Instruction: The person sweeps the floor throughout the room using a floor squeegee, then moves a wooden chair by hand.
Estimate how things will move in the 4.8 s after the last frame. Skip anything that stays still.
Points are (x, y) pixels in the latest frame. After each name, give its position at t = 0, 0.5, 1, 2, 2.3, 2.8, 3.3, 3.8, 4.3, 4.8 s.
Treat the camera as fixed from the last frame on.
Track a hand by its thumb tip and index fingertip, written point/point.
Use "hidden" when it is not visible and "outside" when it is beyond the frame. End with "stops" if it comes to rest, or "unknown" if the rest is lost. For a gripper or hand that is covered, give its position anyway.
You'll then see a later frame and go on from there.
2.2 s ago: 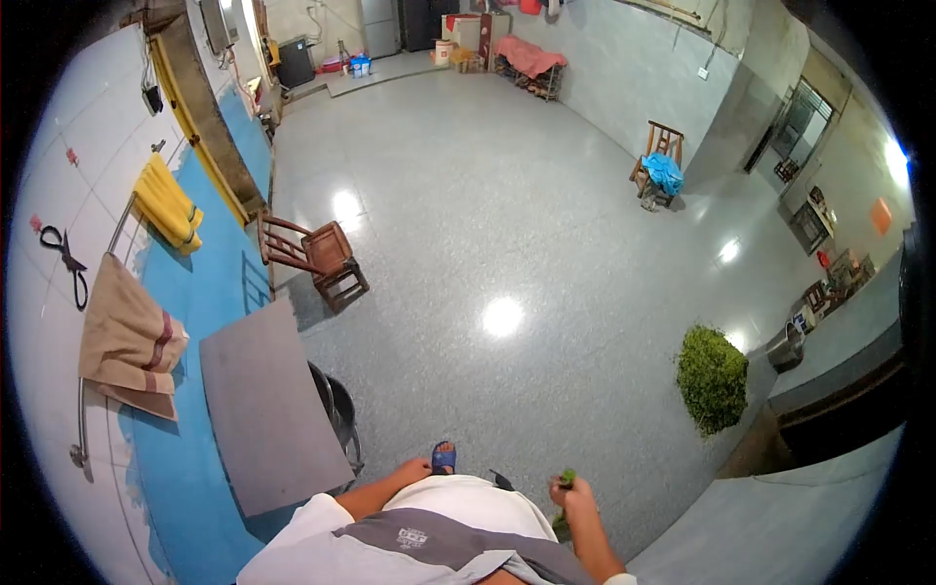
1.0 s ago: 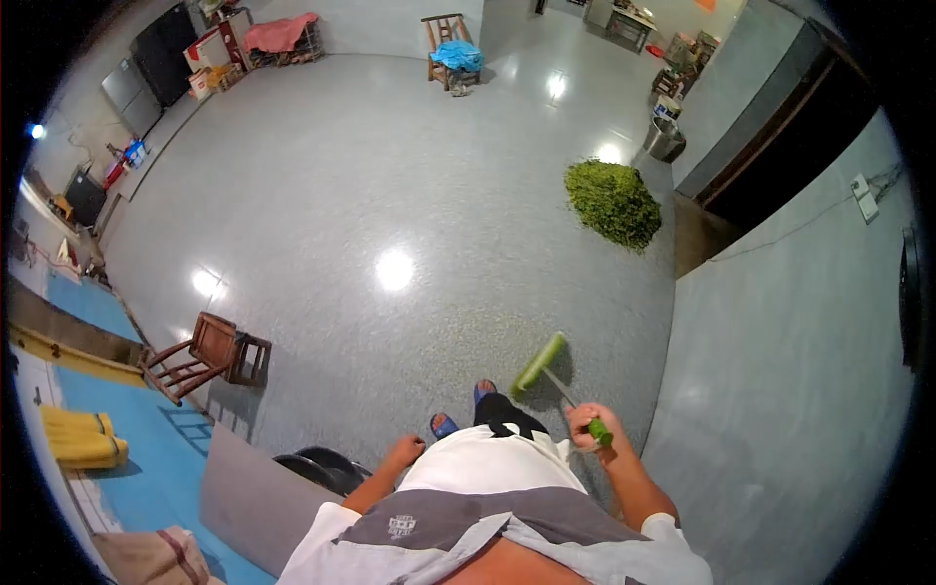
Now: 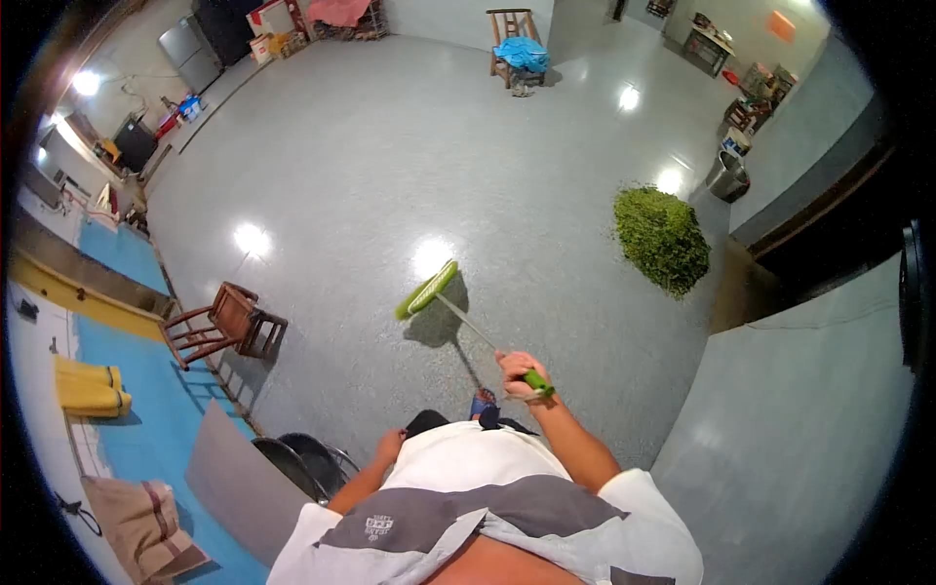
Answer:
green floor squeegee broom: (436, 294) (550, 368) (574, 344) (507, 260) (594, 300) (537, 231) (512, 186) (634, 256) (593, 223) (492, 139)
left hand: (406, 436)/(406, 433) (417, 411)/(417, 408) (407, 386)/(405, 383) (406, 337)/(406, 337) (421, 329)/(419, 330) (435, 331)/(433, 334) (454, 312)/(452, 313) (468, 294)/(466, 294) (458, 276)/(455, 280) (454, 244)/(450, 249)
right hand: (516, 356)/(502, 352) (580, 384)/(573, 386) (517, 331)/(516, 334) (565, 313)/(552, 310) (587, 307)/(584, 308) (495, 248)/(494, 250) (590, 238)/(576, 235) (627, 262)/(630, 264) (534, 224)/(535, 227) (556, 183)/(543, 182)

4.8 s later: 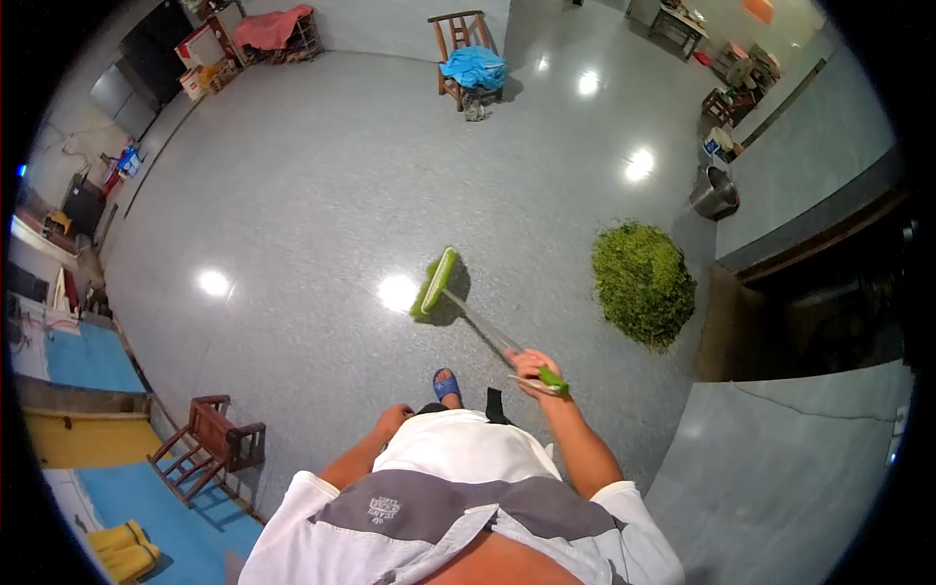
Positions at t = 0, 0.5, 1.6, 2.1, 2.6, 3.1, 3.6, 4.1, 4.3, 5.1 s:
green floor squeegee broom: (442, 290) (524, 337) (470, 211) (562, 238) (553, 215) (459, 157) (537, 174) (540, 165) (498, 147) (584, 136)
left hand: (414, 417)/(412, 415) (406, 397)/(403, 396) (434, 365)/(431, 366) (443, 326)/(440, 325) (435, 317)/(433, 321) (419, 288)/(417, 291) (428, 269)/(426, 272) (436, 270)/(432, 274) (440, 270)/(436, 275) (474, 220)/(471, 224)
right hand: (528, 351)/(512, 352) (564, 355)/(556, 354) (556, 260)/(544, 258) (587, 260)/(582, 264) (508, 227)/(508, 231) (525, 205)/(511, 204) (572, 201)/(561, 204) (496, 182)/(495, 185) (479, 170)/(475, 175) (588, 157)/(584, 158)

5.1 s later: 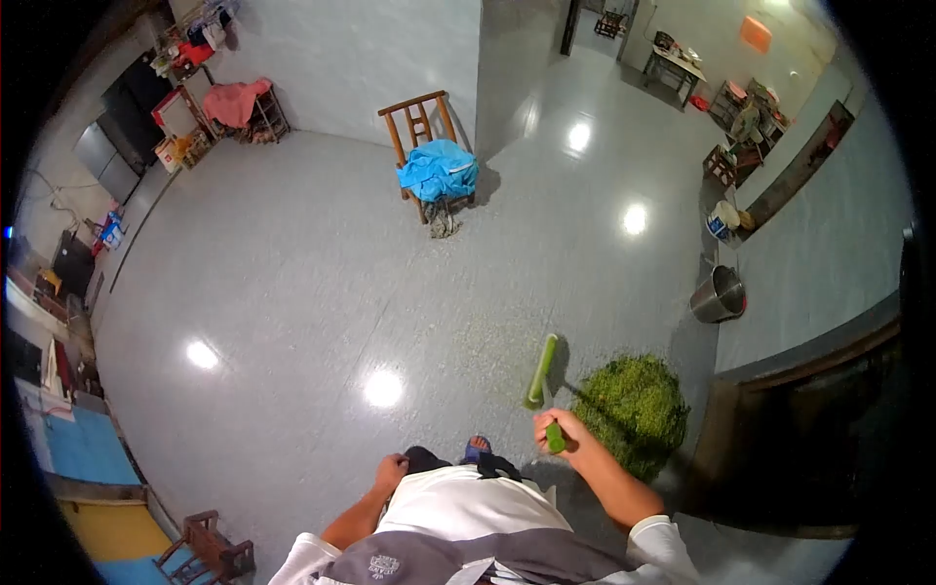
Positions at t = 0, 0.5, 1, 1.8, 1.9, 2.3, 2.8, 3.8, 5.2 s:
green floor squeegee broom: (543, 376) (489, 345) (434, 284) (555, 279) (524, 274) (432, 248) (551, 253) (458, 187) (508, 166)
left hand: (408, 463)/(407, 461) (398, 444)/(399, 443) (381, 410)/(381, 411) (405, 400)/(402, 402) (412, 399)/(408, 401) (429, 380)/(426, 382) (436, 354)/(434, 355) (448, 285)/(447, 289) (492, 234)/(489, 236)
right hand: (543, 413)/(537, 415) (447, 383)/(446, 389) (509, 353)/(490, 349) (502, 324)/(503, 326) (477, 322)/(477, 325) (516, 285)/(500, 289) (600, 280)/(590, 286) (509, 220)/(508, 221) (524, 188)/(529, 191)

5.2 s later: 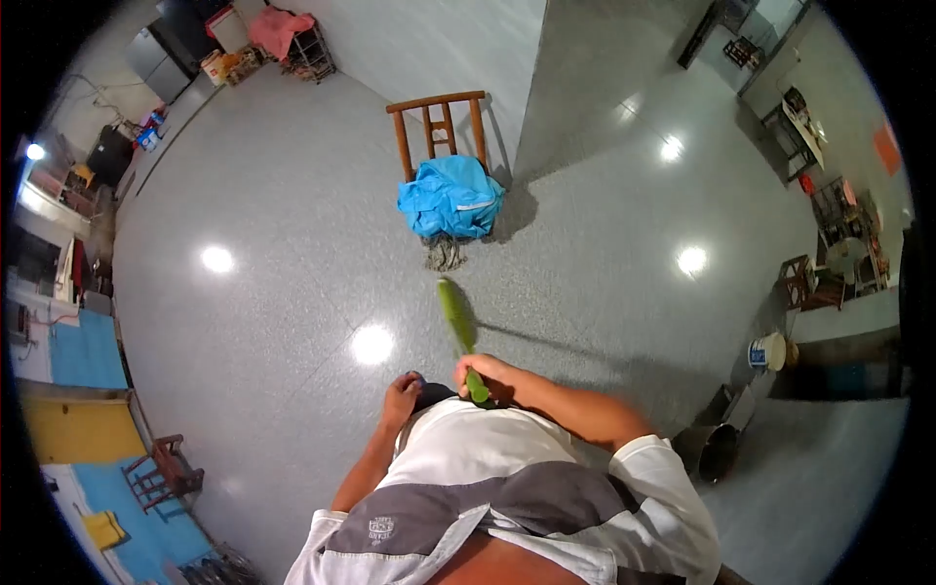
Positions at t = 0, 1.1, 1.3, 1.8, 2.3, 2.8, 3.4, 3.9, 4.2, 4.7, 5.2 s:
green floor squeegee broom: (459, 322) (373, 297) (366, 281) (376, 224) (388, 193) (402, 181) (408, 168) (429, 171) (441, 155) (500, 131) (487, 110)
wooden chair with blue cloth: (446, 175) (446, 175) (446, 175) (446, 175) (444, 171) (456, 166) (508, 168) (576, 187) (583, 178) (583, 167) (583, 167)
left hand: (418, 385)/(418, 380) (435, 268)/(434, 267) (432, 239)/(429, 241) (430, 204)/(424, 205) (457, 201)/(443, 200) (453, 187)/(444, 182) (447, 172)/(442, 167) (463, 183)/(460, 178) (482, 168)/(482, 162) (530, 131)/(535, 124) (475, 129)/(476, 120)
right hand: (463, 370)/(462, 381) (440, 250)/(428, 264) (467, 226)/(458, 232) (492, 146)/(494, 148) (469, 97)/(469, 88) (494, 115)/(495, 112) (562, 150)/(565, 149) (635, 201)/(639, 202) (636, 199)/(639, 204) (521, 156)/(512, 168) (505, 132)/(508, 134)

